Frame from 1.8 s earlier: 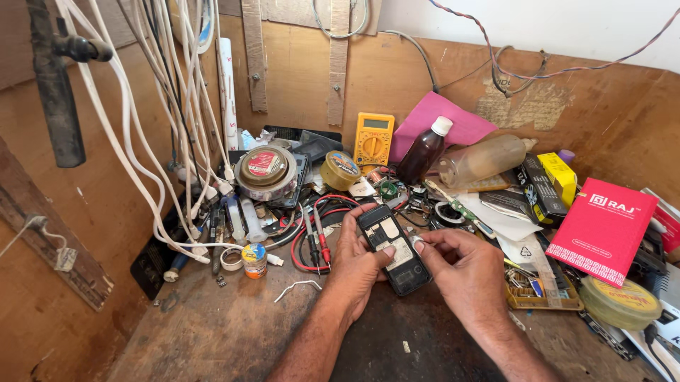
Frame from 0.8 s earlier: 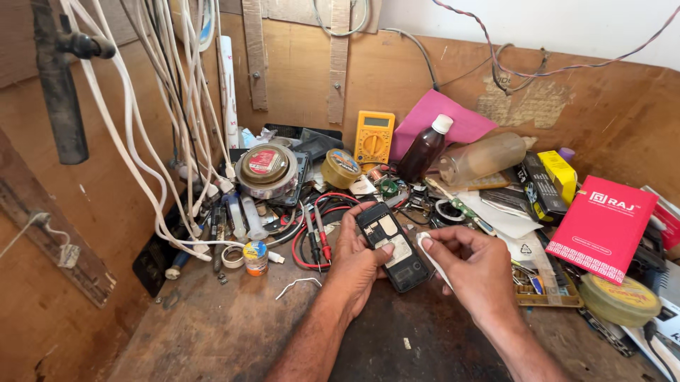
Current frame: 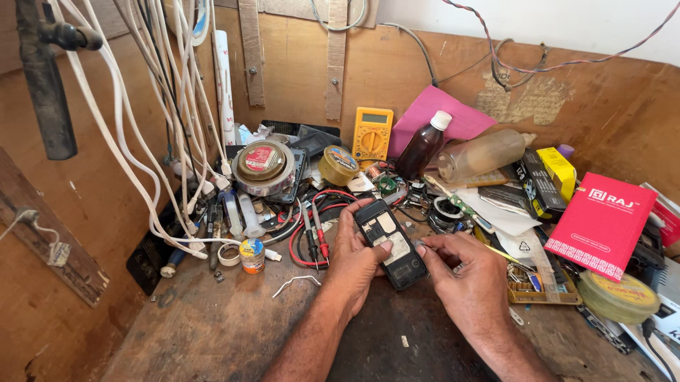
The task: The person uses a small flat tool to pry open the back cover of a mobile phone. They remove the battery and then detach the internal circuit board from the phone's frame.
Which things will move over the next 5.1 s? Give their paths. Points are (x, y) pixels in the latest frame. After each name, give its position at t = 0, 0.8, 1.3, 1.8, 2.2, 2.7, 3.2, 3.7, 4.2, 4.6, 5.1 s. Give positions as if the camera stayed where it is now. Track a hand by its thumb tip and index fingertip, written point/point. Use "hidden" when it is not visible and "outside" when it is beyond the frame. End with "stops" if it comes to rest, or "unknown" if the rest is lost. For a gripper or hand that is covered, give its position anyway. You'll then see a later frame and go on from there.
flat metal pry tool: (459, 272) (439, 265) (450, 277) (461, 269) (469, 285) (468, 285) (447, 284) (425, 257) (416, 240) (409, 223) (471, 273)
right hand: (422, 251)/(425, 242) (419, 248)/(422, 251) (431, 241)/(430, 243) (428, 255)/(427, 249) (425, 258)/(427, 249) (422, 250)/(422, 243) (427, 251)/(426, 248) (414, 233)/(415, 232) (404, 215)/(403, 214) (401, 212)/(402, 211) (398, 212)/(396, 205)

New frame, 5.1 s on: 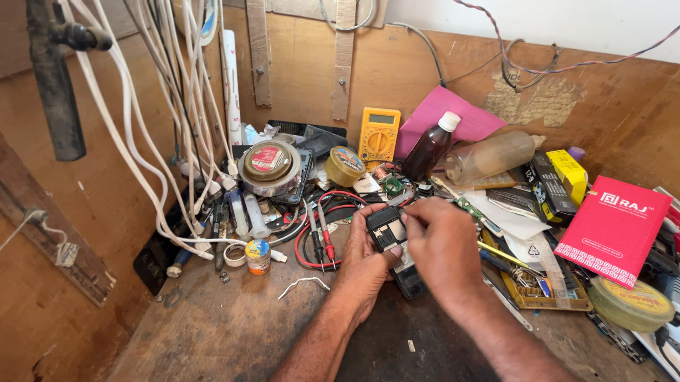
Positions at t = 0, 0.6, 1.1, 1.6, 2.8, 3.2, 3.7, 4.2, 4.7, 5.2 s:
flat metal pry tool: (483, 278) (447, 257) (447, 255) (459, 264) (452, 278) (449, 260) (439, 259) (445, 270) (451, 266) (470, 269)
black phone back cover: (397, 250) (396, 245) (385, 234) (386, 235) (389, 236) (391, 234) (390, 229) (395, 230) (396, 230) (388, 236)
phone circuit board with screen: (397, 250) (396, 245) (385, 234) (386, 235) (389, 236) (391, 234) (393, 231) (397, 232) (399, 232) (389, 237)
left hand: (403, 250)/(388, 205) (394, 239)/(383, 214) (392, 240)/(373, 208) (393, 241)/(376, 207) (394, 241)/(382, 206) (368, 219)/(383, 203) (375, 213)/(386, 205) (384, 215)/(389, 202) (385, 214)/(388, 201) (367, 209)/(395, 214)
right hand: (408, 215)/(406, 207) (427, 220)/(426, 218) (438, 249)/(436, 240) (432, 253)/(431, 238) (431, 248)/(427, 246) (419, 255)/(434, 249) (405, 264)/(430, 256) (404, 268)/(420, 263) (407, 264)/(422, 257) (432, 241)/(434, 255)

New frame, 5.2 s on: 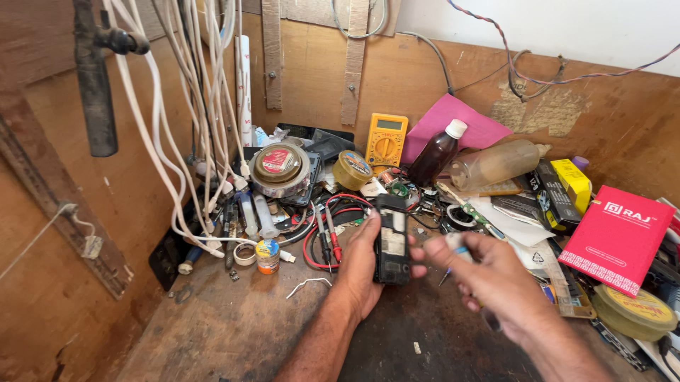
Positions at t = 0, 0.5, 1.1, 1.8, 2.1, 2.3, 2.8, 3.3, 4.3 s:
flat metal pry tool: (471, 274) (478, 256) (484, 235) (483, 235) (481, 238) (480, 238) (476, 243) (460, 266) (438, 254)
black phone back cover: (391, 240) (413, 260) (415, 262) (414, 265) (415, 267) (414, 268) (417, 270) (406, 263) (406, 264)
phone circuit board with screen: (392, 241) (413, 260) (415, 262) (414, 265) (415, 267) (414, 268) (417, 270) (406, 263) (406, 264)
left hand: (371, 213)/(398, 219) (402, 217)/(427, 242) (407, 219)/(428, 246) (408, 222)/(429, 251) (410, 226)/(428, 254) (409, 225)/(427, 252) (412, 228)/(437, 255) (377, 218)/(419, 228) (377, 217)/(415, 220)
right hand: (434, 246)/(436, 260) (466, 227)/(461, 214) (450, 224)/(447, 212) (447, 224)/(446, 213) (447, 228)/(445, 216) (446, 228)/(445, 218) (451, 228)/(444, 221) (446, 232)/(443, 224) (431, 228)/(430, 221)

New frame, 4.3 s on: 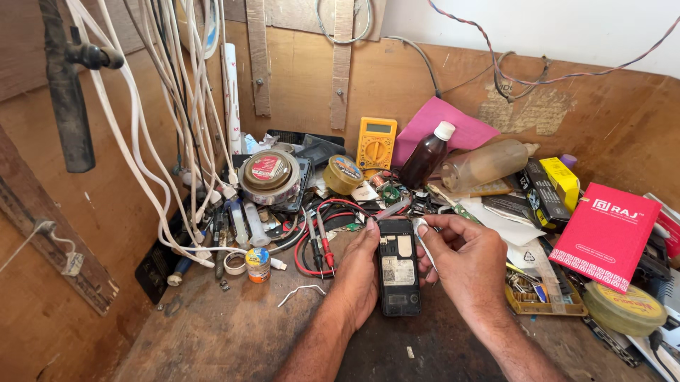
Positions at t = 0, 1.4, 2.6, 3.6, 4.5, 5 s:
flat metal pry tool: (429, 255) (440, 262) (520, 248) (501, 278) (481, 303) (485, 265)
black phone back cover: (398, 266) (396, 271) (482, 242) (496, 245) stops
phone circuit board with screen: (398, 266) (398, 269) (394, 263) (390, 259) (411, 246) (411, 254)
left hand: (368, 219)/(406, 222) (367, 224)/(402, 219) (361, 223)/(387, 210) (351, 218)/(387, 218) (389, 235)/(386, 231) (410, 267)/(405, 245)
right hand: (422, 229)/(422, 222) (428, 229)/(420, 229) (472, 266)/(515, 266) (452, 270)/(464, 276) (457, 250)/(456, 268) (459, 218)/(450, 236)

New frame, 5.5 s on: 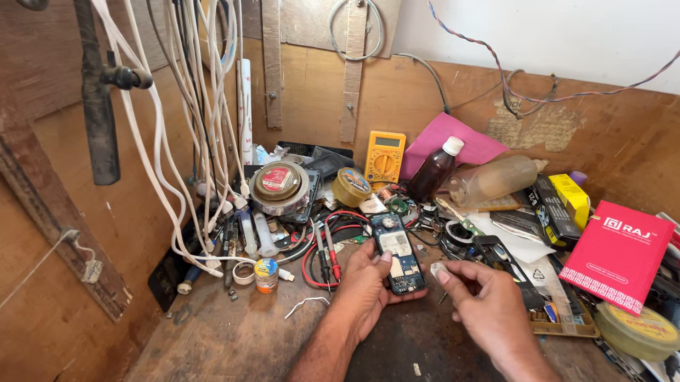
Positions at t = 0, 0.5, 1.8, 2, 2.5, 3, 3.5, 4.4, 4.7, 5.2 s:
flat metal pry tool: (446, 279) (454, 287) (451, 311) (450, 313) (426, 296) (443, 306) (441, 298) (428, 282) (430, 289) (471, 322)
phone circuit board with screen: (398, 254) (397, 252) (398, 253) (404, 254) (390, 255) (384, 258) (386, 258) (384, 258) (370, 262) (370, 262)
phone front frame with keypad: hidden hidden hidden hidden (400, 259) (394, 258) (393, 259) (390, 259) (393, 258) (424, 258)
left hand: (389, 249)/(399, 240) (389, 250)/(395, 235) (386, 257)/(396, 237) (395, 254)/(405, 235) (407, 244)/(402, 227) (397, 244)/(390, 231) (389, 240)/(396, 238) (386, 239)/(403, 241) (361, 233)/(398, 230) (358, 230)/(391, 230)
right hand: (440, 273)/(440, 271) (430, 277)/(431, 263) (435, 275)/(422, 269) (427, 279)/(424, 271) (408, 274)/(408, 264) (403, 268)/(409, 279) (385, 276)/(399, 266) (378, 287)/(391, 267) (396, 268)/(400, 254) (448, 271)/(446, 273)

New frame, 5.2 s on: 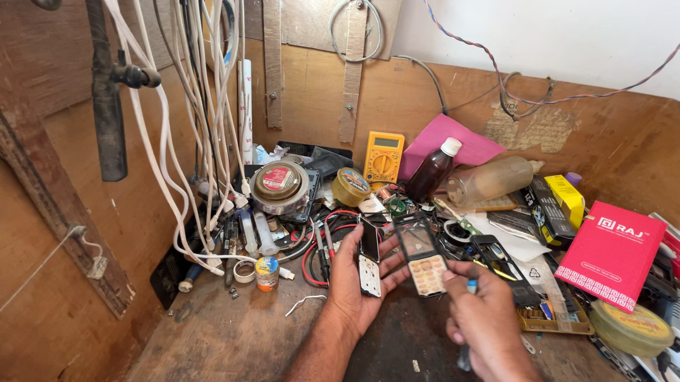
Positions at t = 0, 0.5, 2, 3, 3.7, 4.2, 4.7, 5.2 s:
flat metal pry tool: (467, 318) (574, 299) (447, 252) (447, 253) (447, 253) (464, 267) (464, 269) (448, 242)
phone circuit board with screen: (369, 260) (387, 271) (402, 286) (398, 282) (399, 281) (402, 283) (397, 263) (396, 269)
phone front frame with keypad: (422, 256) (519, 249) (517, 261) stops
left hand: (357, 229)/(389, 228) (373, 231)/(406, 237) (395, 241)/(417, 255) (385, 236)/(411, 248) (388, 236)/(411, 249) (388, 234)/(422, 251) (421, 266)/(395, 233) (422, 272)/(396, 226)
right hand: (445, 269)/(443, 270) (548, 261)/(547, 258) (405, 262)/(417, 248) (402, 275)/(422, 249) (404, 275)/(428, 252) (427, 243)/(434, 250) (462, 221)/(437, 242) (439, 241)/(438, 232)

